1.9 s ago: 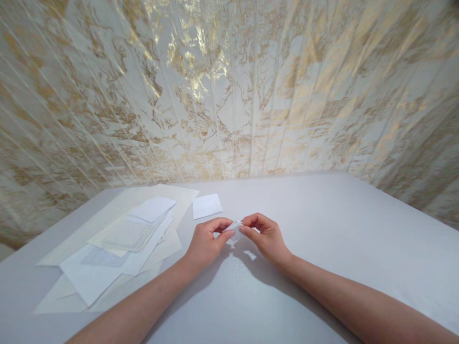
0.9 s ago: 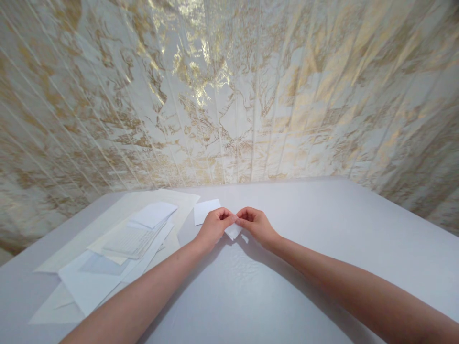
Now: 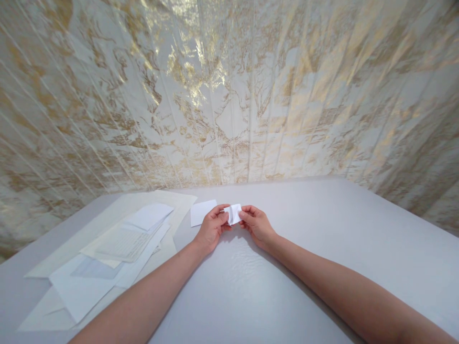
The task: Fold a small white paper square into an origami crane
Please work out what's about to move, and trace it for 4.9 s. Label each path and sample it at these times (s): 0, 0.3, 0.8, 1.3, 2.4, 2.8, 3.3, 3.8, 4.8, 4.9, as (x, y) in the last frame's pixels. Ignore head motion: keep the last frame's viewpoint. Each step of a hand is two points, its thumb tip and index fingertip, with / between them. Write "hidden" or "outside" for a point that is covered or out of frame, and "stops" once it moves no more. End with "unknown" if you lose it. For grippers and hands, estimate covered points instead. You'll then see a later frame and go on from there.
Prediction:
left hand: (231, 214)/(229, 208) (230, 215)/(224, 215) (235, 219)/(234, 210) (231, 215)/(232, 213) (231, 216)/(226, 219) (232, 216)/(221, 211) (233, 217)/(222, 210) (233, 218)/(221, 212) (230, 216)/(217, 211) (229, 216)/(216, 211)

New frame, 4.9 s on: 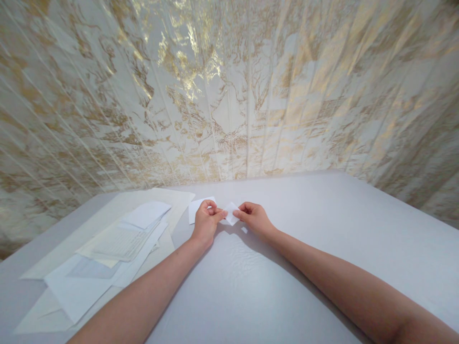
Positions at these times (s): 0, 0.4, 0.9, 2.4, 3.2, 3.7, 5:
left hand: (227, 212)/(214, 208) (227, 212)/(214, 207) (225, 210)/(217, 205) (230, 217)/(223, 206) (235, 222)/(225, 210) (237, 219)/(225, 209) (242, 229)/(236, 226)
right hand: (233, 213)/(239, 217) (234, 210)/(241, 216) (235, 211)/(239, 213) (238, 206)/(242, 209) (237, 204)/(240, 214) (240, 205)/(246, 217) (235, 213)/(238, 219)

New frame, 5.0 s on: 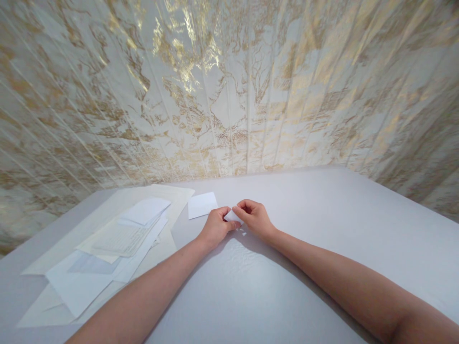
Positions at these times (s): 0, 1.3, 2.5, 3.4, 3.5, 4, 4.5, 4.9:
small folded white origami paper: (232, 216) (235, 206) (235, 214) (230, 202) (229, 202) (229, 203) (232, 227) (233, 225)
left hand: (241, 225)/(235, 221) (239, 214)/(237, 212) (235, 211)/(229, 217) (227, 210)/(228, 205) (227, 209)/(227, 204) (229, 212)/(229, 209) (229, 226)/(231, 228) (227, 232)/(231, 233)
right hand: (234, 209)/(238, 215) (239, 200)/(247, 210) (238, 206)/(243, 213) (237, 210)/(238, 198) (236, 212)/(237, 205) (237, 211)/(238, 211) (241, 226)/(238, 228) (242, 232)/(239, 231)

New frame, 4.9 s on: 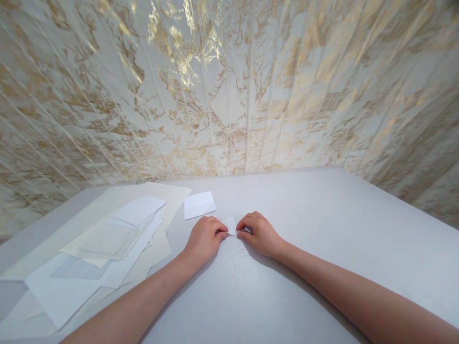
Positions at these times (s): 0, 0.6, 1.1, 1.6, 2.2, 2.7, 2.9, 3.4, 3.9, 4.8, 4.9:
small folded white origami paper: (230, 226) (229, 227) (230, 227) (229, 226) (228, 227) (228, 225) (227, 225) (227, 227) (228, 228) (229, 239) (230, 238)
left hand: (224, 233)/(228, 235) (222, 227)/(224, 233) (221, 228)/(222, 232) (220, 228)/(222, 233) (220, 228)/(222, 234) (228, 228)/(222, 223) (228, 227)/(222, 221) (223, 229)/(221, 220) (222, 228)/(222, 220) (224, 242)/(225, 241) (224, 243)/(224, 245)
right hand: (240, 233)/(237, 233) (238, 230)/(236, 234) (237, 228)/(239, 232) (242, 227)/(237, 230) (235, 228)/(239, 231) (236, 228)/(240, 231) (237, 228)/(240, 231) (238, 228)/(239, 229) (240, 230)/(227, 220) (237, 241)/(235, 247) (236, 239)/(235, 243)

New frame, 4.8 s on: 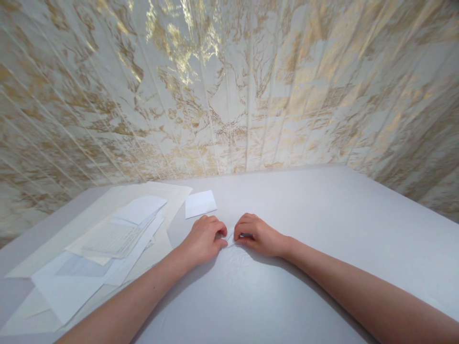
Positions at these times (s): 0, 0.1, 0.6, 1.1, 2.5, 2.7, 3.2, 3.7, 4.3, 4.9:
right hand: (238, 240)/(235, 245) (237, 238)/(236, 242) (237, 234)/(236, 236) (239, 233)/(237, 236) (235, 235)/(238, 233) (238, 233)/(238, 232) (233, 231)/(238, 228) (233, 233)/(239, 227) (231, 238)/(238, 227) (238, 237)/(236, 231)

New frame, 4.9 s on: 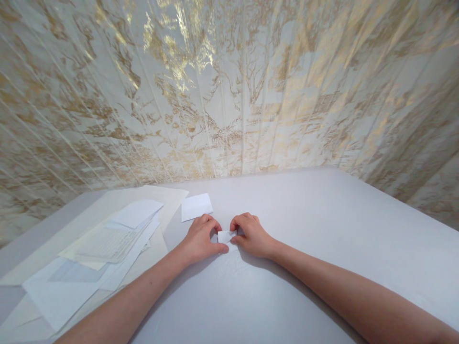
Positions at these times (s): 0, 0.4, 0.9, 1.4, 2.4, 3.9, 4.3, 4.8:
left hand: (225, 248)/(220, 234) (216, 228)/(218, 234) (211, 239)/(225, 239) (218, 242)/(218, 241) (213, 244)/(216, 242) (226, 238)/(222, 241) stops
right hand: (233, 239)/(232, 234) (234, 232)/(231, 228) (235, 237)/(227, 241) (229, 245)/(228, 239) (230, 233)/(228, 238) (236, 232)/(238, 238) (234, 232)/(237, 237) (238, 229)/(240, 233)

